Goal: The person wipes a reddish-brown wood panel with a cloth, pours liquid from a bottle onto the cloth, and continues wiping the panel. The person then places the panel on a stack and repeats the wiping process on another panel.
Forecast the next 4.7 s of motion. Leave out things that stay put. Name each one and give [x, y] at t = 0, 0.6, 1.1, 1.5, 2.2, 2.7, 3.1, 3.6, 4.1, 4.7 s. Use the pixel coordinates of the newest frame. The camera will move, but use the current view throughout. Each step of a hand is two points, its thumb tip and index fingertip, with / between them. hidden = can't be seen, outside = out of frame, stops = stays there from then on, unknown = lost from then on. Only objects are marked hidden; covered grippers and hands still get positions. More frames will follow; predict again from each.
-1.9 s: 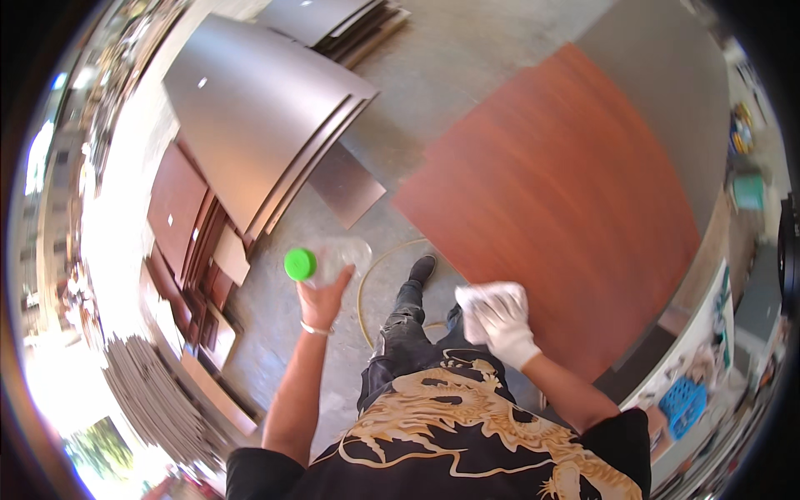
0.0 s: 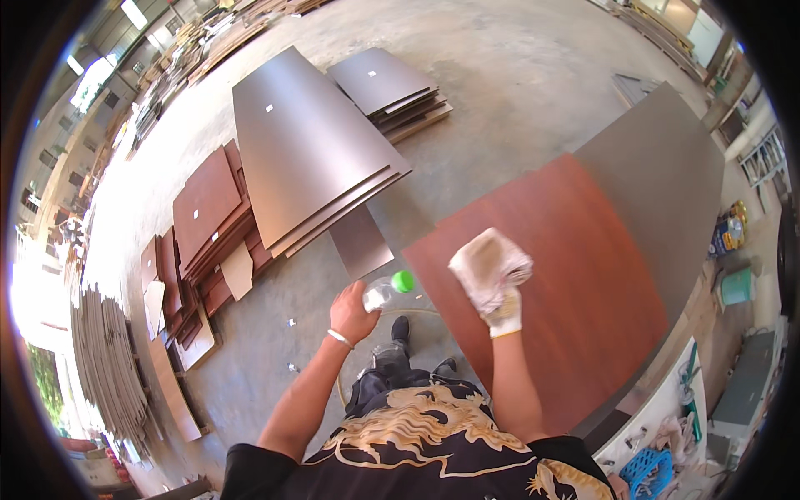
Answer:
clear plastic bottle with green cap: [385, 290] [387, 261] [373, 298] [364, 303] [372, 272] [371, 258] [380, 236] [462, 237] [484, 253] [485, 258]
off-white wiping cloth: [490, 266] [462, 278] [487, 247] [435, 245] [436, 237] [458, 227] [515, 190] [532, 182] [550, 165] [502, 216]
left hand: [378, 308]/[366, 292] [391, 264]/[391, 257] [383, 308]/[364, 299] [378, 308]/[358, 301] [385, 280]/[363, 272] [384, 263]/[368, 252] [392, 246]/[376, 227] [465, 243]/[462, 224] [483, 261]/[482, 242] [481, 266]/[481, 242]
right hand: [503, 272]/[490, 258] [477, 279]/[449, 263] [482, 250]/[476, 245] [441, 248]/[436, 230] [447, 239]/[446, 227] [473, 216]/[472, 216] [520, 186]/[520, 186] [537, 180]/[538, 170] [545, 162]/[544, 157] [506, 221]/[501, 210]

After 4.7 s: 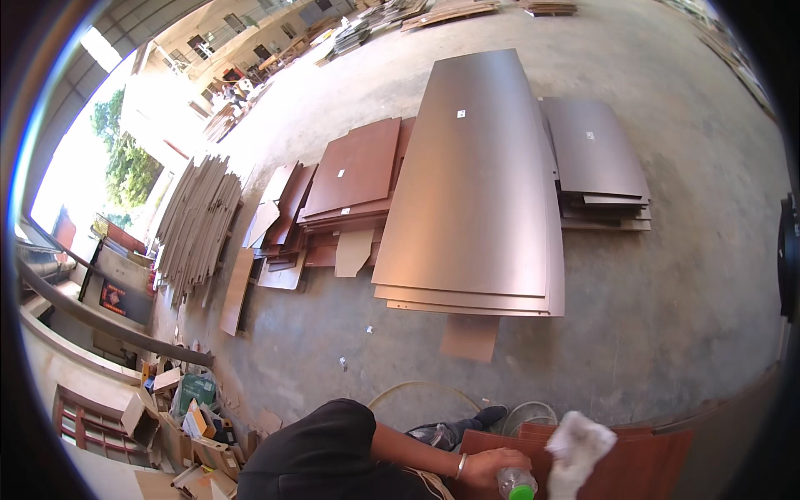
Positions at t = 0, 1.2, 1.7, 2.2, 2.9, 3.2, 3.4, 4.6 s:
clear plastic bottle with green cap: [516, 485] [574, 487] [561, 486] [559, 478] [560, 469] [561, 464] [561, 462] outside
off-white wiping cloth: [580, 440] hidden [685, 429] outside outside hidden hidden outside
left hand: [505, 488]/[529, 468] [560, 483]/[585, 455] [551, 491]/[573, 454] [549, 485]/[570, 446] [550, 472]/[573, 434] [550, 467]/[573, 427] [550, 465]/[574, 426] [589, 491]/[615, 479]
right hand: [577, 450]/[586, 433] outside [681, 425]/[679, 426] outside outside outside outside outside

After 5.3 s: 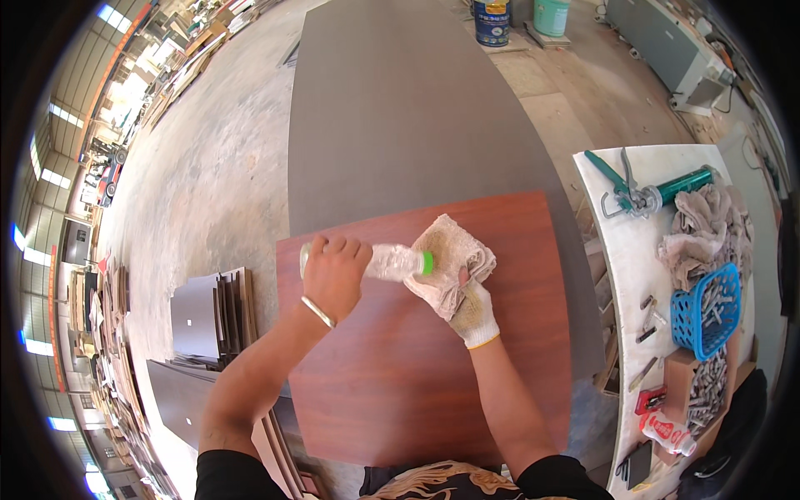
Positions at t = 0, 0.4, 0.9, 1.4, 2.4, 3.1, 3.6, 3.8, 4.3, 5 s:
clear plastic bottle with green cap: [370, 261] [389, 262] [402, 160] stops
off-white wiping cloth: [450, 262] [465, 260] [565, 236] [364, 224] [301, 240] [346, 229] [279, 274] [361, 218] [442, 207] [438, 209]
left hand: [350, 268]/[362, 256] [377, 270]/[387, 251] [410, 173]/[394, 160] [345, 342]/[334, 319] [368, 344]/[354, 320] [364, 350]/[349, 324] [365, 354]/[349, 324] [352, 347]/[336, 322] [350, 344]/[335, 319] [362, 350]/[348, 325]
right hand: [465, 268]/[446, 255] [487, 260]/[462, 247] [577, 237]/[569, 224] [371, 231]/[373, 226] [305, 251]/[298, 240] [350, 231]/[351, 220] [278, 265]/[283, 268] [355, 222]/[358, 228] [449, 213]/[453, 208] [444, 230]/[441, 212]

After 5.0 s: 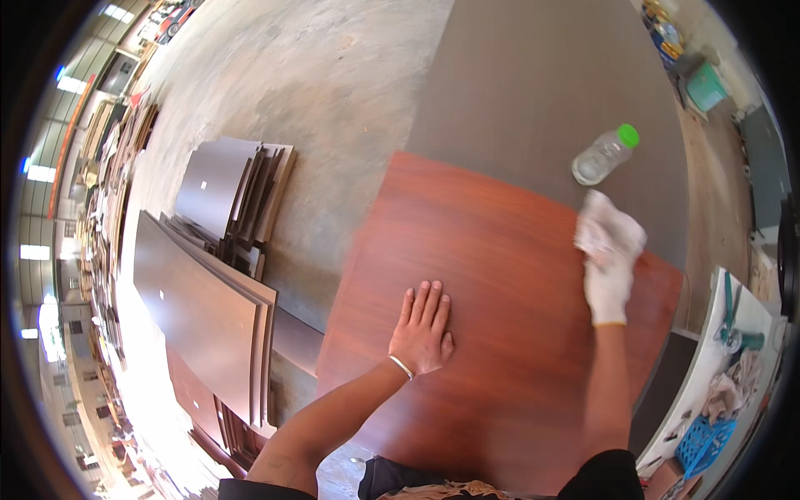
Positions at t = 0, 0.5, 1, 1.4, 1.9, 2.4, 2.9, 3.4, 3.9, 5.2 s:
off-white wiping cloth: [609, 230] [410, 223] [412, 152] [546, 192] [364, 323] [360, 344] [447, 412] [577, 448] [431, 415] [590, 390]
left hand: [447, 335]/[443, 297] [450, 333]/[445, 297] [454, 332]/[451, 294] [461, 335]/[457, 296] [467, 329]/[463, 292] [469, 402]/[474, 376] [422, 467]/[423, 452] [322, 423]/[315, 403] [341, 422]/[342, 399] [419, 432]/[439, 418]
right hand: [603, 255]/[609, 235] [397, 233]/[387, 208] [392, 172]/[397, 158] [529, 204]/[536, 180] [349, 329]/[334, 317] [327, 378]/[319, 367] [433, 463]/[415, 453] [533, 476]/[545, 462] [416, 461]/[414, 445] [587, 434]/[598, 423]

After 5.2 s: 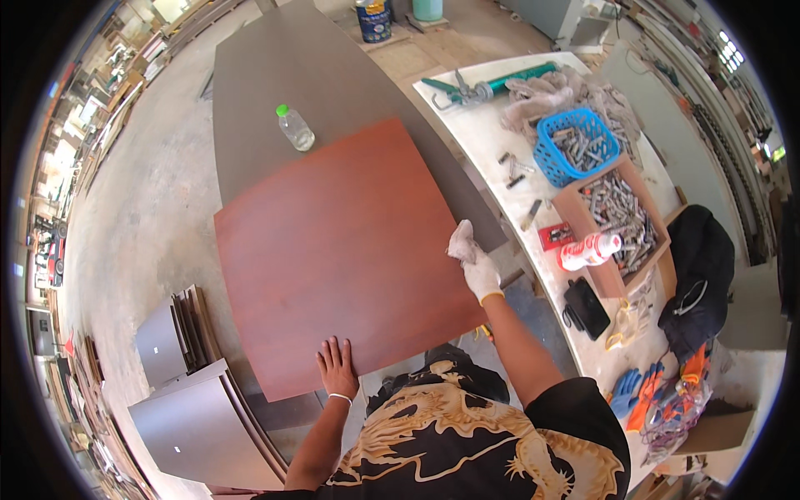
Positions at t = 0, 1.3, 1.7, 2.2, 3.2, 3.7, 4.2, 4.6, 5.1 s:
off-white wiping cloth: [462, 242] [532, 172] [532, 172] hidden hidden hidden hidden hidden hidden
reddish-brown wood panel: [348, 254] [355, 244] [349, 258] [334, 266] outside outside outside outside outside
left hand: [347, 365]/[343, 340] [292, 367]/[282, 374] [270, 347]/[281, 360] [277, 365]/[293, 371] outside outside outside outside outside
right hand: [464, 258]/[467, 245] [482, 243]/[482, 250] [463, 181]/[459, 183] [384, 153]/[388, 153] [220, 413]/[223, 415] [280, 485]/[291, 490] [298, 472]/[297, 469] outside outside

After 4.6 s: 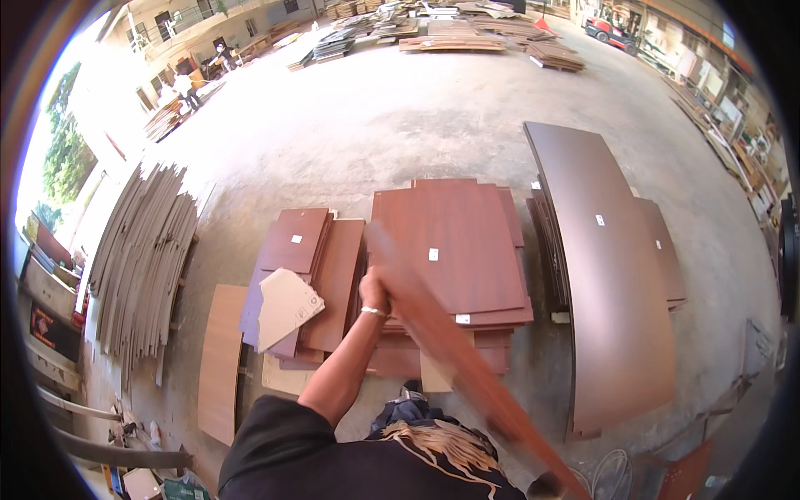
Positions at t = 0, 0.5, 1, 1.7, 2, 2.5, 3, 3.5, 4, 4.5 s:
reddish-brown wood panel: [462, 362] [502, 290] [487, 280] [478, 269] [463, 279] [399, 286] [414, 292] [450, 262] [455, 254] [455, 256]
left hand: [380, 263]/[391, 271] [460, 195]/[469, 199] [442, 193]/[454, 198] [423, 177]/[436, 179] [424, 214]/[444, 220] [338, 324]/[337, 324] [334, 323]/[331, 329] [376, 282]/[369, 288] [389, 291]/[381, 298] [383, 296]/[376, 304]
right hand: [570, 464]/[565, 468] [552, 378]/[547, 380] [544, 353]/[542, 353] [536, 357]/[533, 352] [504, 385]/[501, 378] [419, 377]/[427, 378] [495, 358]/[499, 360] [517, 324]/[515, 328] [528, 306]/[547, 299] [523, 307]/[542, 298]

